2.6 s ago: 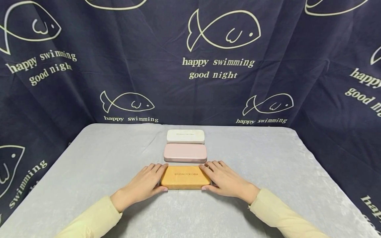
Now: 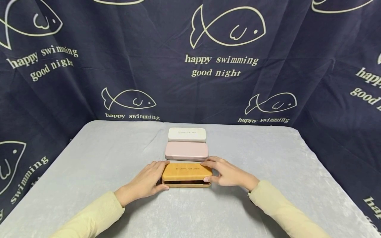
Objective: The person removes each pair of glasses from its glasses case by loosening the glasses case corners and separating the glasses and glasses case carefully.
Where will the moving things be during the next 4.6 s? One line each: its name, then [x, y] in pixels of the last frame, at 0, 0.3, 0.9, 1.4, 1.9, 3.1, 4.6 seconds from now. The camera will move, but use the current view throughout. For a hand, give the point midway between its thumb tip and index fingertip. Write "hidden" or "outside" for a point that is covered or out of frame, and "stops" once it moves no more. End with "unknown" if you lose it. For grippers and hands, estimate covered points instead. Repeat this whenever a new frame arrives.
right hand: [205, 172] [205, 171] [205, 167] [207, 163] [207, 162] [206, 158] [194, 177]

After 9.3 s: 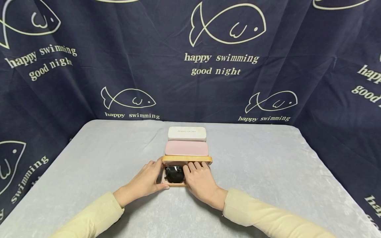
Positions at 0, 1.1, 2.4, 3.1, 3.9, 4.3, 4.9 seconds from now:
black sunglasses: [185, 174] [192, 174] [217, 172] [228, 172] [235, 166] [235, 160] [234, 156]
right hand: [192, 175] [198, 176] [225, 171] [235, 172] [242, 165] [242, 160] [241, 155]

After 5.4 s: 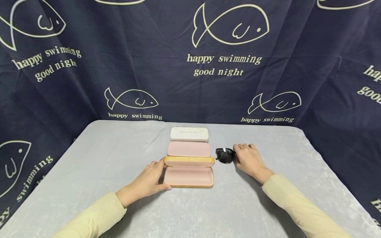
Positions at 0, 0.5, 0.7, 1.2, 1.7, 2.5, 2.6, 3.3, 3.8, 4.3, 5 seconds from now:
right hand: [241, 155] [241, 153] [240, 154] [239, 152] [231, 152] [216, 155] [214, 156] [209, 158] [209, 160] stops

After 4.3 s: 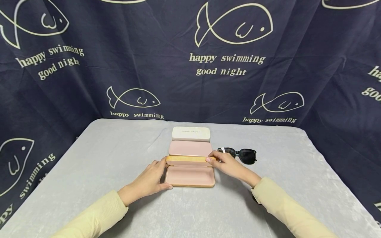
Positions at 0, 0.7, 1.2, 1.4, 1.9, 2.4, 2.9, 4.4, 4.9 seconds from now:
right hand: [210, 161] [209, 161] [208, 163] [209, 164] [208, 169] [208, 171] [208, 176] [211, 176] [211, 175]

